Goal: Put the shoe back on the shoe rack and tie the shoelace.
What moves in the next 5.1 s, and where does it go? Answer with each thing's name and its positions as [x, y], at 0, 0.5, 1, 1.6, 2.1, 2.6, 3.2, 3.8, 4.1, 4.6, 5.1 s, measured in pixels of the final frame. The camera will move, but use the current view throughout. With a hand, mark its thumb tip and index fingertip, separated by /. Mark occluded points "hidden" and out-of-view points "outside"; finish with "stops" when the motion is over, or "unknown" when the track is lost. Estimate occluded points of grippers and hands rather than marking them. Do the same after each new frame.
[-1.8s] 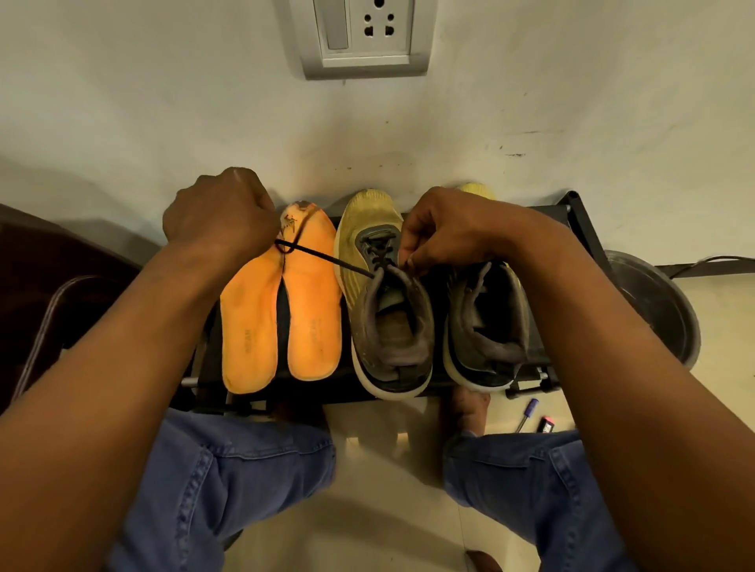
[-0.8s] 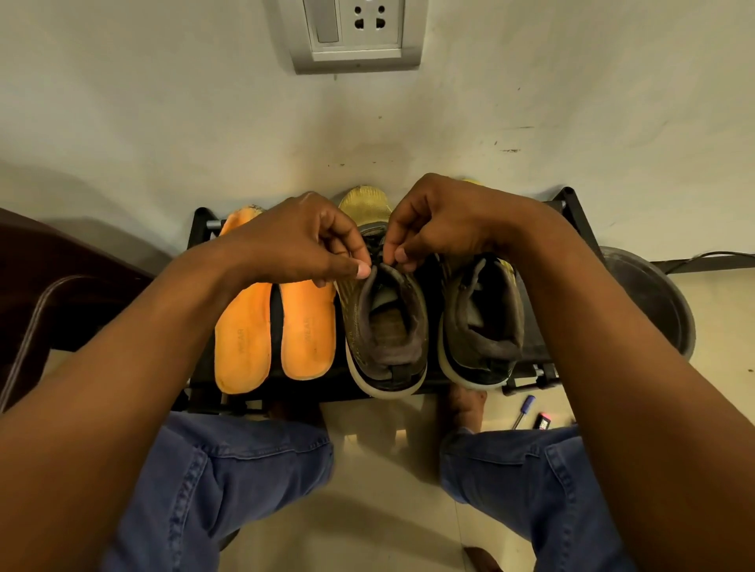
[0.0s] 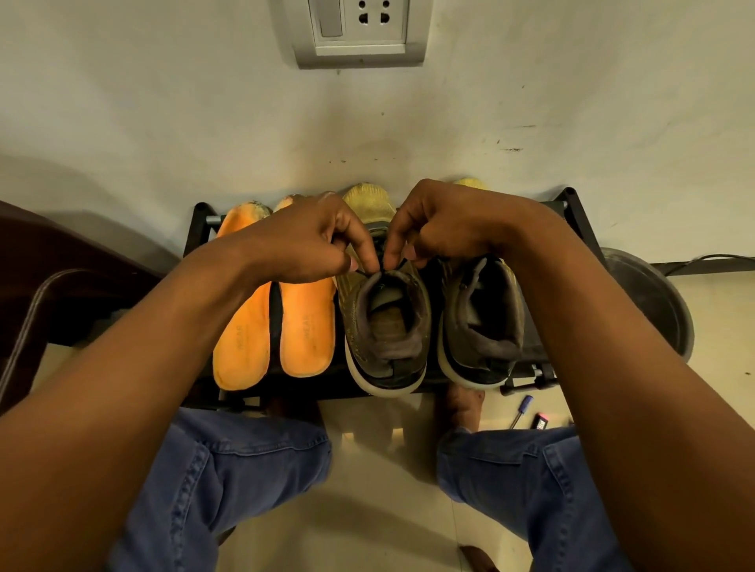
black shoelace: [379, 255] [370, 252] [369, 246] [372, 230] [373, 229] [370, 234] [365, 234] [363, 238] [364, 232] [370, 226] [385, 230]
left hand: [350, 262]/[378, 267] [358, 259]/[366, 245] [349, 208]/[364, 207] [362, 158]/[388, 166] [391, 240]/[377, 212] [371, 234]/[372, 226] [365, 233]/[364, 227] [353, 228]/[367, 219] [354, 232]/[362, 228] [360, 237]/[366, 230] [346, 243]/[358, 248]
right hand: [417, 250]/[389, 264] [397, 256]/[385, 248] [383, 230]/[377, 229] [367, 204]/[373, 215] [379, 217]/[386, 212] [381, 240]/[376, 231] [375, 234]/[361, 220] [378, 237]/[358, 219] [372, 234]/[356, 215] [366, 173]/[373, 187] [444, 135]/[437, 142]

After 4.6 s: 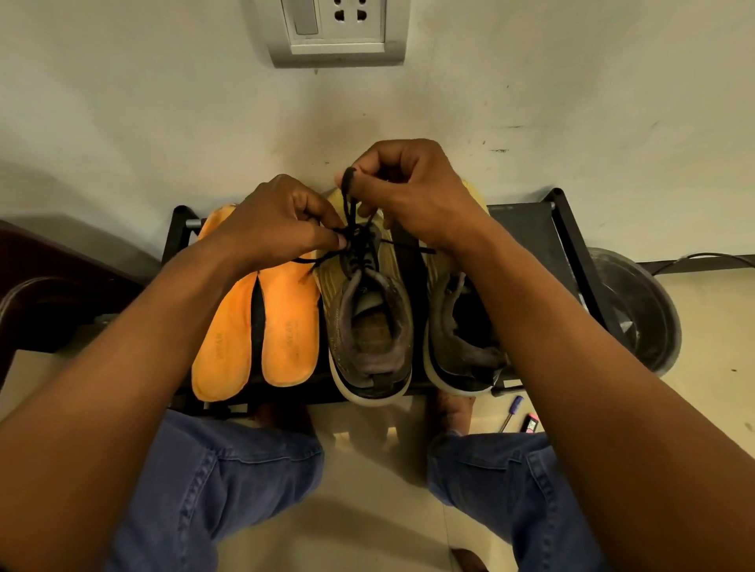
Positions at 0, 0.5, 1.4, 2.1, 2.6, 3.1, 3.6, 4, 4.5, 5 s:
black shoelace: [353, 231] [369, 235] [353, 245] [356, 252] [361, 260] [362, 262] [365, 265] [362, 266] [360, 257] [355, 248]
left hand: [343, 243]/[350, 236] [330, 249]/[342, 253] [342, 240]/[345, 249] [312, 276]/[320, 287] [343, 279]/[351, 269] [341, 282]/[344, 276] [336, 281]/[337, 281] [324, 285]/[325, 287] [358, 276]/[347, 270] [336, 227]/[347, 237]
right hand: [347, 177]/[355, 192] [427, 137]/[421, 145] [366, 244]/[363, 227] [427, 212]/[433, 219] [387, 243]/[365, 235] [396, 258]/[389, 258] [409, 252]/[404, 250] [411, 256]/[407, 253] [373, 242]/[394, 259] [365, 223]/[365, 229]

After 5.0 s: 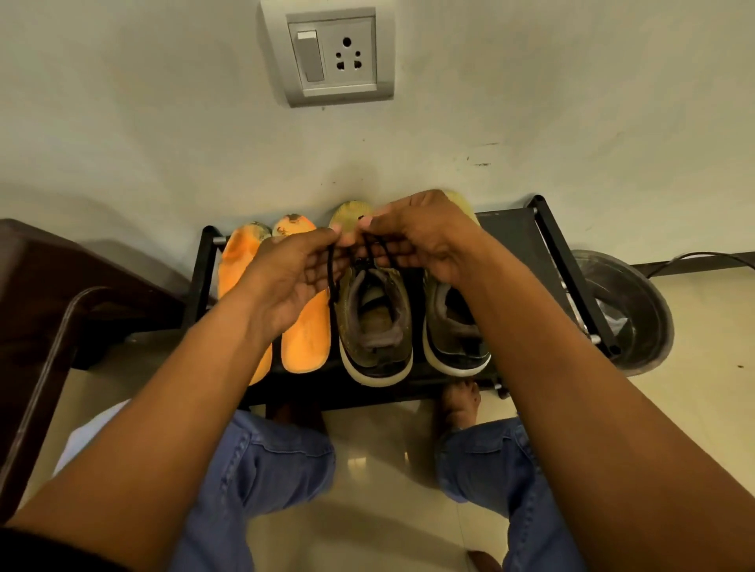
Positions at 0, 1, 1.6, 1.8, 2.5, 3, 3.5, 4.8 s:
black shoelace: [357, 249] [356, 236] [353, 227] [350, 229] [350, 226] [354, 222] [354, 223] [355, 231]
left hand: [341, 231]/[351, 241] [352, 248]/[344, 225] [352, 235]/[341, 210] [351, 246]/[339, 211] [352, 238]/[338, 197] [354, 238]/[341, 190] [356, 240]/[342, 185] [348, 230]/[337, 200]
right hand: [365, 227]/[365, 233] [364, 239]/[363, 219] [361, 230]/[361, 206] [360, 239]/[357, 206] [359, 230]/[357, 195] [360, 236]/[362, 188] [362, 237]/[362, 186] [359, 237]/[363, 225]

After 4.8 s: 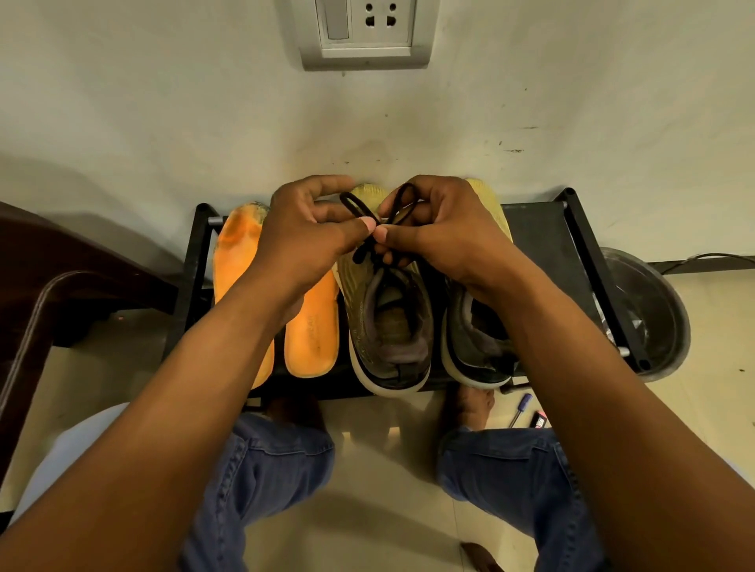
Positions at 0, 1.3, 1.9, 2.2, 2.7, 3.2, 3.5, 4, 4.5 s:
black shoelace: [375, 222] [383, 234] [377, 232] [374, 233] [377, 234] [375, 235] [377, 243] [370, 251] [372, 251]
left hand: [369, 221]/[356, 183] [389, 239]/[376, 241] [385, 239]/[370, 253] [380, 240]/[386, 256] [370, 233]/[376, 229] [370, 231]/[372, 229] [359, 233]/[367, 233] [333, 232]/[330, 235] [335, 227]/[336, 232]
right hand: [380, 230]/[385, 215] [389, 234]/[388, 225] [385, 235]/[392, 231] [385, 235]/[391, 229] [391, 235]/[395, 231] [387, 235]/[391, 229] [405, 253]/[409, 246] [407, 286]/[410, 279] [409, 300]/[409, 292]

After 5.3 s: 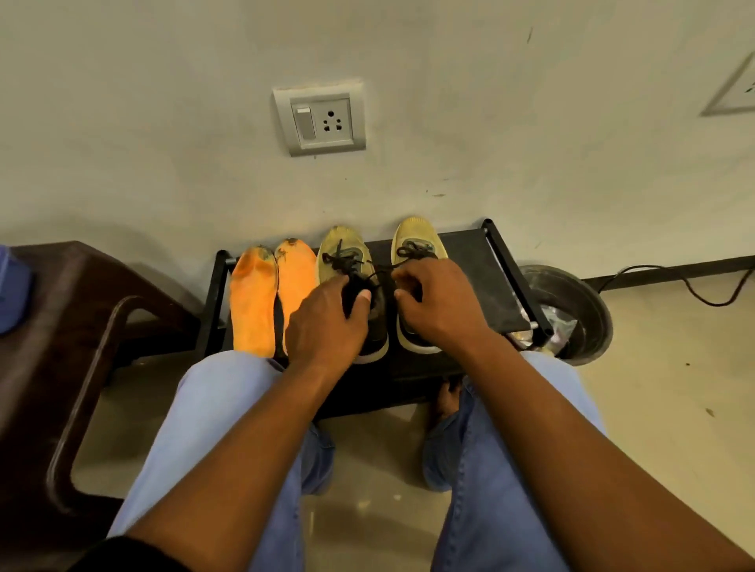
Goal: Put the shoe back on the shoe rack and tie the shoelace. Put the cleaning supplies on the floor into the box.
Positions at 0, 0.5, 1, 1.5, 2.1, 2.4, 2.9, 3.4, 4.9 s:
yellow-grey sneaker: [353, 283] [352, 283] [378, 281] [425, 278] [430, 278] [428, 277] [395, 317] stops
yellow-grey sneaker: [418, 274] [421, 277] [428, 273] [472, 270] [477, 267] [477, 267] [483, 278] stops
white glue bottle with blue cap: hidden hidden hidden hidden hidden hidden [565, 455] [565, 455] [558, 429]
left hand: [366, 289]/[351, 279] [382, 338]/[367, 316] [392, 333]/[395, 321] [446, 324]/[446, 316] [439, 332]/[451, 300] [439, 341]/[440, 295] [502, 311]/[517, 282] [664, 359]/[681, 353] [551, 424]/[540, 426]
right hand: [395, 291]/[395, 283] [421, 337]/[420, 318] [441, 315]/[439, 312] [489, 306]/[494, 307] [482, 314]/[485, 305] [481, 317]/[487, 301] [536, 304]/[547, 298] [658, 378]/[656, 367] [547, 441]/[557, 451]

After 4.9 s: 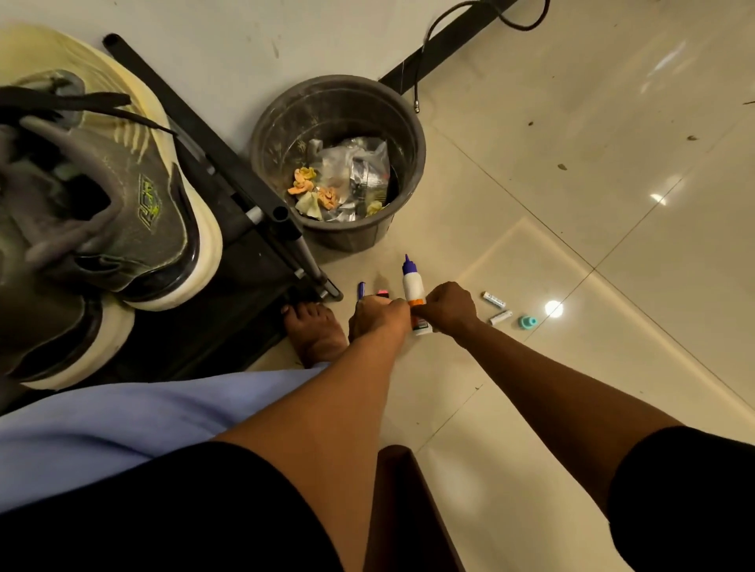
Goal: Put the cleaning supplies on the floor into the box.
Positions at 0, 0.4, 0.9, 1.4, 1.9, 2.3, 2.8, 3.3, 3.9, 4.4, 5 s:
white glue bottle with blue cap: [415, 295] [390, 289] [353, 286] [355, 289] [371, 299] [406, 261] hidden hidden hidden hidden hidden
blue pen: [361, 295] [361, 295] [375, 318] [390, 341] [399, 350] [437, 267] outside hidden hidden hidden hidden
left hand: [397, 302]/[392, 307] [411, 289]/[388, 292] [371, 292]/[336, 294] [372, 294]/[339, 300] [387, 309]/[361, 310] [428, 261]/[399, 257] outside/[215, 12] unknown
right hand: [413, 309]/[428, 312] [404, 320]/[397, 310] [380, 360]/[372, 332] [410, 361]/[406, 350] [412, 369]/[412, 365] [445, 306]/[442, 307] [336, 122]/[321, 106] unknown

